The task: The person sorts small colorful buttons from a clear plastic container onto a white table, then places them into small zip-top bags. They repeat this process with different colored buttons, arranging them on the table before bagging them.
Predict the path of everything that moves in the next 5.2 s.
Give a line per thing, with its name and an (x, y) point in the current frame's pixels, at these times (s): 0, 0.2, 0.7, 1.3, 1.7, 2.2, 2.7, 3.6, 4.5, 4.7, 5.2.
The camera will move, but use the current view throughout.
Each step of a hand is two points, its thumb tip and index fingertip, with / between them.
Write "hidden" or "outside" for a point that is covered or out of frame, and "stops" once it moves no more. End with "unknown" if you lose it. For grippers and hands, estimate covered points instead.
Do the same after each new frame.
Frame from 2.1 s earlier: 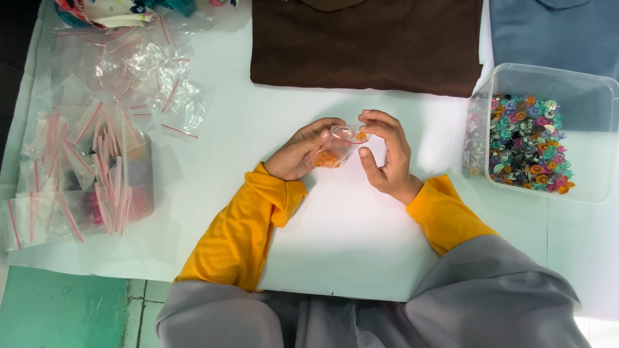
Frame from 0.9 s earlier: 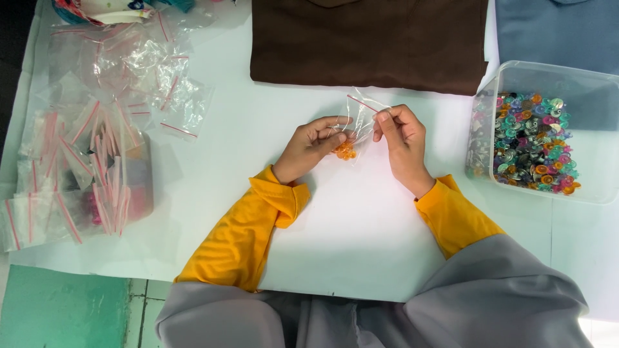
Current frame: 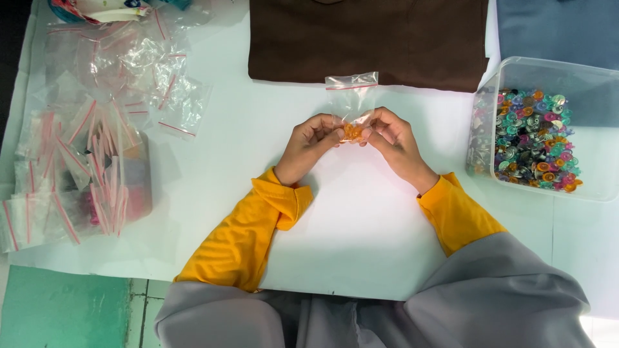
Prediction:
small zip bag of orange buttons: (352, 110) (349, 113) (347, 108) (364, 115) (357, 129) (359, 129) (373, 110) (371, 109) (355, 106) (365, 115) (366, 120)
left hand: (344, 133)/(346, 124) (342, 132)/(340, 128) (345, 130)/(344, 129) (348, 142)/(350, 126) (341, 138)/(343, 129) (341, 139)/(342, 130) (346, 135)/(347, 133) (343, 143)/(348, 130) (338, 137)/(340, 127) (342, 145)/(346, 133) (354, 149)/(354, 137)
right hand: (362, 130)/(359, 126) (359, 131)/(359, 132) (364, 126)/(360, 131) (361, 133)/(363, 139) (359, 136)/(361, 143) (358, 136)/(358, 142) (352, 139)/(353, 134) (358, 134)/(358, 137) (366, 131)/(364, 124) (368, 124)/(363, 121) (366, 126)/(363, 128)

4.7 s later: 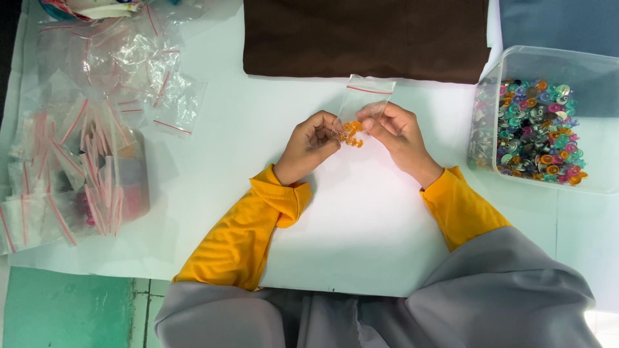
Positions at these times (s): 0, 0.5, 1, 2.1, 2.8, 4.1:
small zip bag of orange buttons: (361, 110) (362, 115) (352, 112) (345, 117) (349, 113) (342, 144)
left hand: (338, 141)/(342, 130) (349, 146)/(350, 133) (345, 140)/(345, 129) (344, 136)/(347, 131) (342, 128)/(343, 120) (331, 122)/(329, 124)
right hand: (363, 120)/(359, 117) (361, 122)/(358, 124) (359, 129)/(361, 115) (355, 129)/(358, 120) (365, 120)/(370, 110) (362, 120)/(360, 128)

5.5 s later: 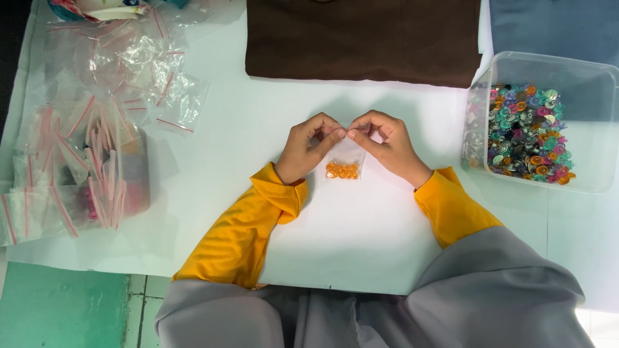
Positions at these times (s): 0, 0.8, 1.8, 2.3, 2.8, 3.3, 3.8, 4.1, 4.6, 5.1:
small zip bag of orange buttons: (343, 158) (343, 151) (331, 153) (271, 158) (188, 139) (184, 122) (139, 130) (120, 141) (108, 154) (127, 155)
clear tub filled with zip bags: (101, 171) (101, 171) (101, 171) (101, 171) (100, 170) (122, 159) (127, 164) (142, 165) stops
left hand: (345, 133)/(343, 133) (337, 128)/(334, 130) (324, 138)/(321, 139) (264, 172)/(263, 167) (113, 184)/(81, 178) (126, 179)/(128, 186) (106, 201)/(93, 204) (116, 181)/(122, 180) (66, 181)/(69, 159) (48, 185)/(66, 184)
right hand: (349, 134)/(349, 130) (349, 133)/(348, 129) (343, 138)/(343, 125) (280, 175)/(277, 168) (189, 166)/(182, 155) (186, 147)/(184, 137) (123, 147)/(128, 143) (92, 151)/(94, 143) (100, 166)/(81, 166) (127, 144)/(122, 161)

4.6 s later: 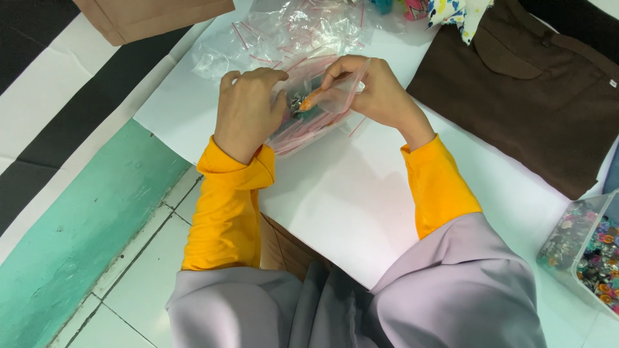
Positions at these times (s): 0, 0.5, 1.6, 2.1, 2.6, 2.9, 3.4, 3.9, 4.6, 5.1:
small zip bag of orange buttons: (331, 93) (306, 98) (310, 105) stops
left hand: (277, 93)/(286, 78) (285, 90)/(288, 96) (383, 172)/(383, 161) (426, 179)/(425, 171) (519, 239)/(541, 227) (616, 285)/outside (586, 262)/outside (595, 237)/(589, 247) (617, 251)/outside (593, 239)/(590, 242)
right hand: (331, 99)/(324, 92) (321, 91)/(307, 101) (398, 153)/(398, 145) (433, 175)/(437, 166) (535, 250)/(546, 245) outside (605, 288)/outside (618, 273)/outside outside outside

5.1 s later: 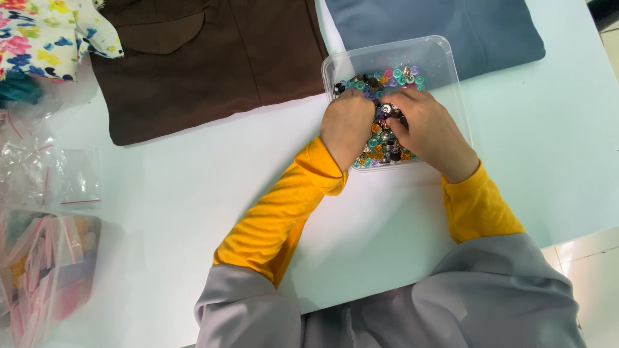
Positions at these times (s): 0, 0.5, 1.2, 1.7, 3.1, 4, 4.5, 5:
left hand: (358, 110)/(358, 115) (360, 109)/(368, 100) (360, 116)/(362, 120) (362, 85)/(377, 85) (358, 115)/(361, 120) (363, 113)/(366, 116) stops
right hand: (390, 120)/(382, 102) (392, 123)/(390, 112) (390, 126)/(393, 119) (405, 99)/(390, 109) (391, 123)/(389, 114) (393, 121)/(391, 112) (387, 116)/(386, 112) (391, 111)/(394, 110)

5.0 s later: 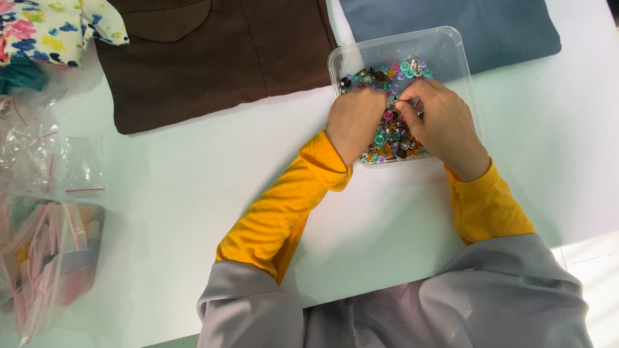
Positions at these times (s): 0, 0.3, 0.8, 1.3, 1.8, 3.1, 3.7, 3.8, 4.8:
small silver button: hidden hidden (389, 95) (388, 93) (384, 88) (245, 151) (246, 148) (246, 147) (250, 141)
small silver button: (395, 102) (398, 99) (407, 85) (418, 89) (413, 88) (269, 145) (272, 141) (273, 140) (277, 134)
left hand: (368, 107)/(373, 106) (376, 90)/(391, 70) (381, 98)/(397, 91) (389, 103)/(394, 88) (387, 93)/(390, 80) (239, 158)/(235, 150) (237, 155)/(235, 151) (237, 155)/(235, 150) (374, 126)/(381, 123)
right hand: (400, 105)/(403, 104) (401, 100)/(406, 98) (409, 86)/(414, 86) (421, 90)/(424, 88) (416, 88)/(421, 87) (259, 145)/(255, 142) (260, 148)/(256, 140) (260, 148)/(257, 139) (405, 126)/(398, 95)

